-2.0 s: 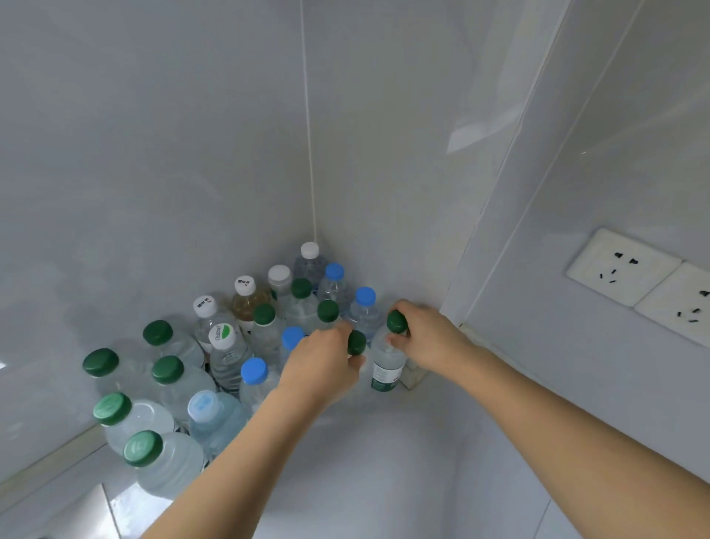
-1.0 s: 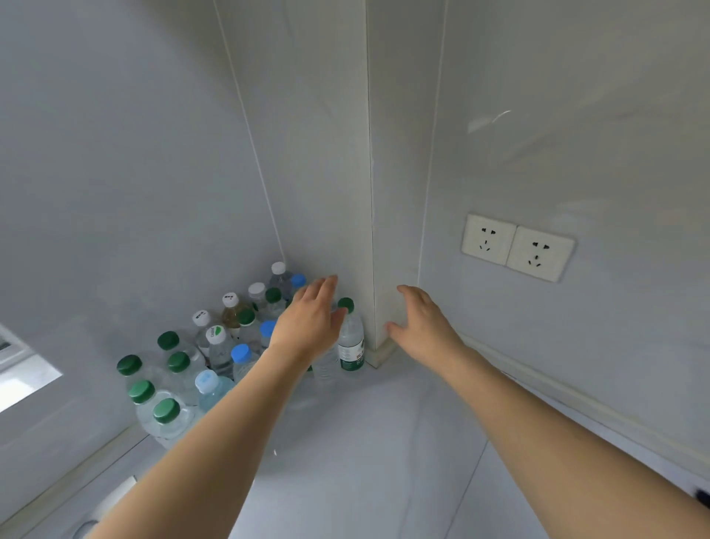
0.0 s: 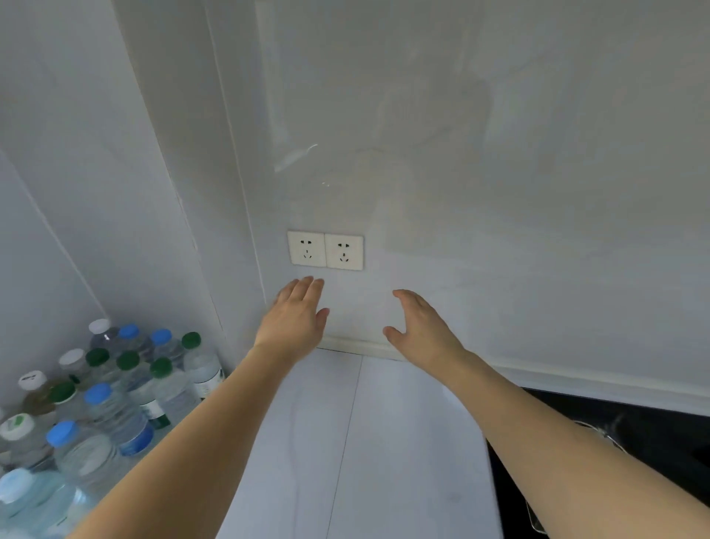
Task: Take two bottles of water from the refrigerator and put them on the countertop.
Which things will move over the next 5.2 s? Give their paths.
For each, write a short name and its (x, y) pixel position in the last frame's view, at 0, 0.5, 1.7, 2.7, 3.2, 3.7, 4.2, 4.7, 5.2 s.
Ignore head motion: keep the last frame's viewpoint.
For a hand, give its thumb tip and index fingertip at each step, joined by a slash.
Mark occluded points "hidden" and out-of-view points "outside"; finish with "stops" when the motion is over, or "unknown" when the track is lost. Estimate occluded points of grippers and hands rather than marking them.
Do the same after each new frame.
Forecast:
left hand: (323, 305)/(317, 277) (501, 305)/(499, 270) outside unknown
right hand: (386, 324)/(397, 287) (589, 344)/(609, 303) unknown

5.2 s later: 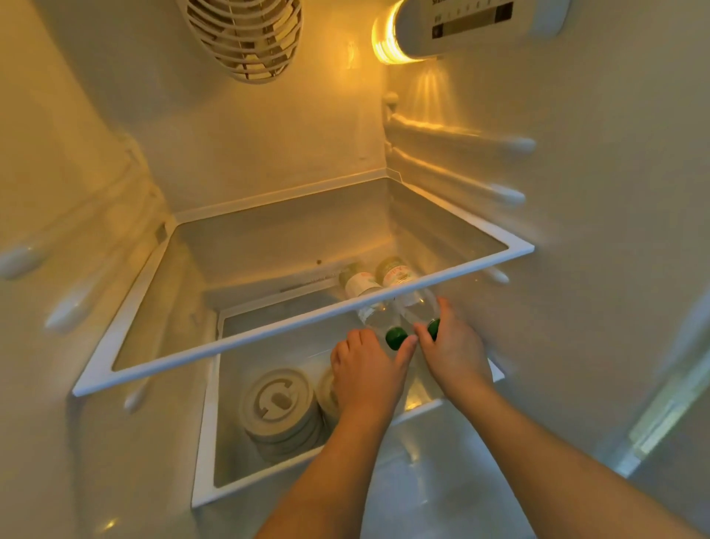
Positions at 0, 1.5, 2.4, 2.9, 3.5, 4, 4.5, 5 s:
green-capped water bottle with green and white label: (372, 302) (311, 423) outside hidden hidden hidden hidden hidden
green-capped water bottle with green and white label: (408, 295) (421, 390) outside hidden hidden hidden hidden hidden
left hand: (412, 335)/(376, 342) (267, 384)/(249, 395) unknown
right hand: (417, 320)/(434, 296) (453, 295)/(477, 302) outside unknown

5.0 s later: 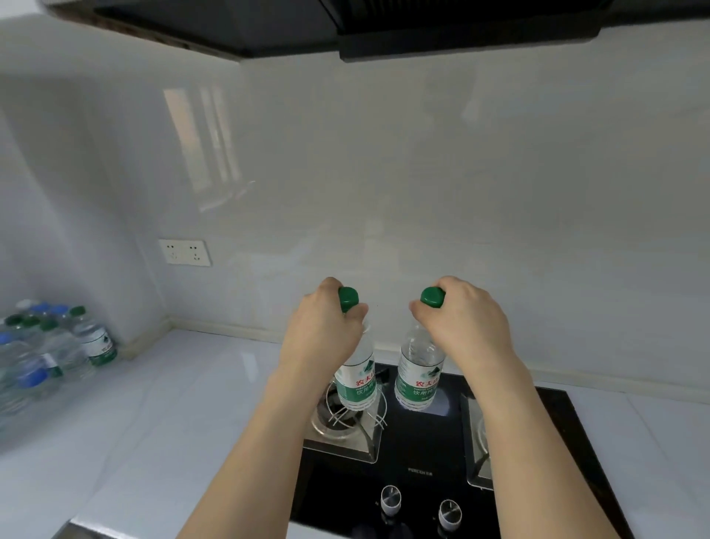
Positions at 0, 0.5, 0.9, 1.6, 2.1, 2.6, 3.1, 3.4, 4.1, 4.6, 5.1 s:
green-capped water bottle with green and white label: (356, 361) (298, 344) (179, 331) (111, 321) (101, 296) (37, 291) outside outside outside outside outside
green-capped water bottle with green and white label: (420, 359) (358, 336) (265, 328) (198, 317) (177, 297) (113, 292) (53, 311) (19, 329) (10, 353) stops
left hand: (359, 299)/(344, 297) (303, 291)/(288, 294) (213, 285)/(200, 287) (151, 287)/(141, 289) (133, 272)/(124, 274) (76, 272)/(69, 273) (2, 302)/outside outside outside outside outside
right hand: (417, 296)/(431, 297) (354, 280)/(365, 279) (269, 277)/(281, 275) (203, 273)/(216, 273) (181, 262)/(193, 262) (122, 261)/(132, 262) (61, 287)/(71, 286) (28, 312)/(33, 309) (11, 346)/(15, 339) (8, 350)/(14, 341) (26, 329)/(37, 308)

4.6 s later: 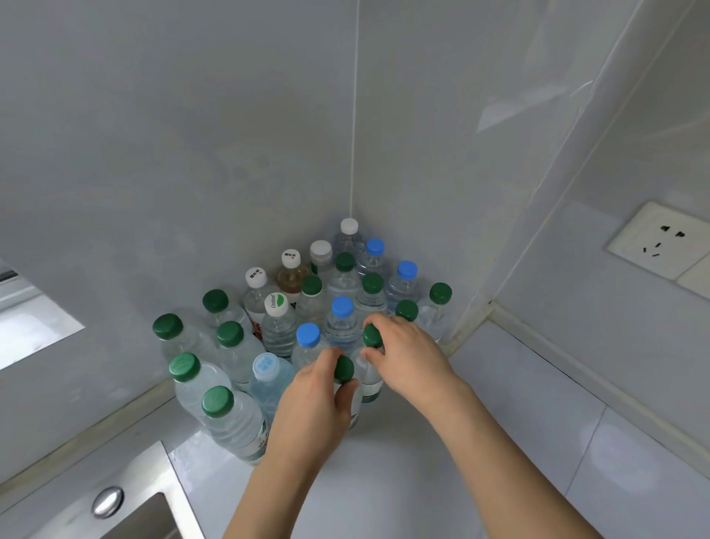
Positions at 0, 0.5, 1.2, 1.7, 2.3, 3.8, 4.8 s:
green-capped water bottle with green and white label: (351, 398) (353, 426) (367, 472) hidden hidden hidden hidden
left hand: (356, 374)/(345, 356) (350, 373)/(339, 367) (695, 403)/(675, 342) outside unknown
right hand: (361, 345)/(367, 328) (426, 359)/(437, 308) outside unknown

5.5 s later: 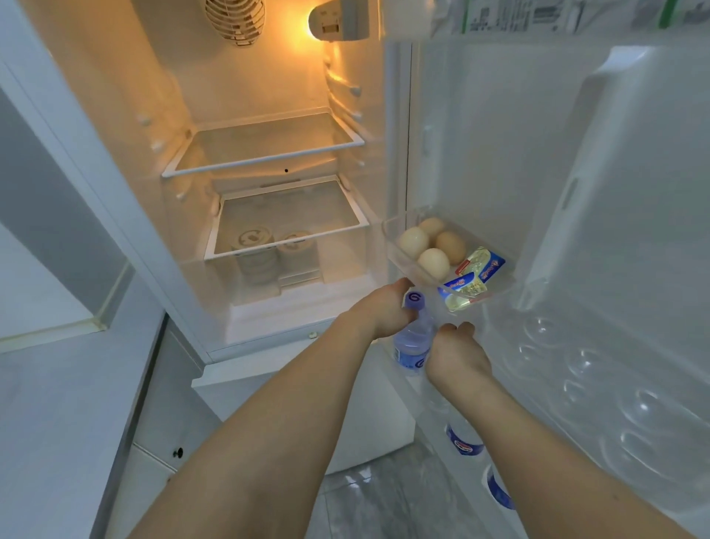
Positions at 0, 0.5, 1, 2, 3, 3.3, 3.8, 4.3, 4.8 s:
purple-capped water bottle with blue label: (414, 333) (404, 336) (344, 297) outside hidden hidden hidden hidden hidden
red-capped clear water bottle: (453, 422) (456, 415) (390, 370) outside hidden hidden hidden hidden hidden
left hand: (415, 313)/(414, 289) (395, 316)/(393, 306) (324, 279)/(322, 268) outside unknown

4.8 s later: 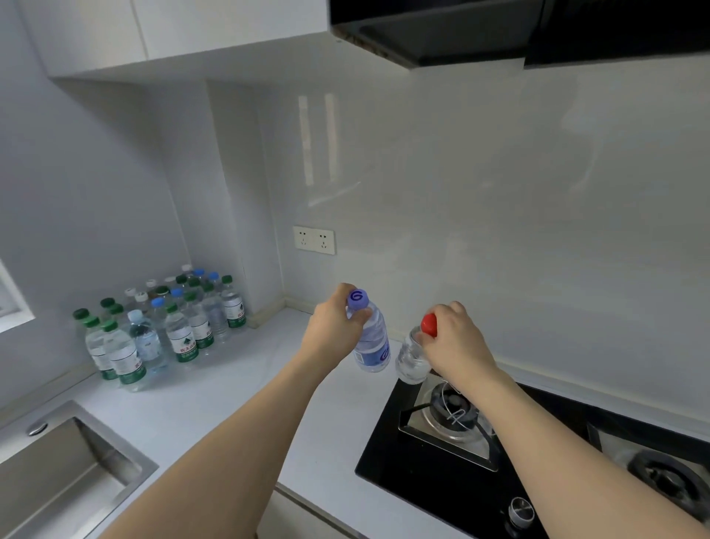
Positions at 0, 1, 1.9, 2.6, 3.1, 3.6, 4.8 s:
purple-capped water bottle with blue label: (369, 332) (326, 295) (244, 288) (241, 282) (184, 313) (132, 346) (127, 353)
red-capped clear water bottle: (415, 351) (365, 307) (283, 295) (274, 283) (217, 309) (165, 338) (148, 346)
left hand: (362, 307)/(362, 298) (318, 274)/(317, 268) (240, 270)/(238, 265) (239, 267)/(235, 265) (187, 298)/(185, 291) (137, 333)/(135, 325) (127, 347)/(130, 337)
right hand: (416, 327)/(426, 320) (364, 288)/(370, 285) (286, 280)/(292, 275) (276, 269)/(281, 265) (218, 298)/(222, 294) (164, 328)/(167, 324) (148, 337)/(149, 329)

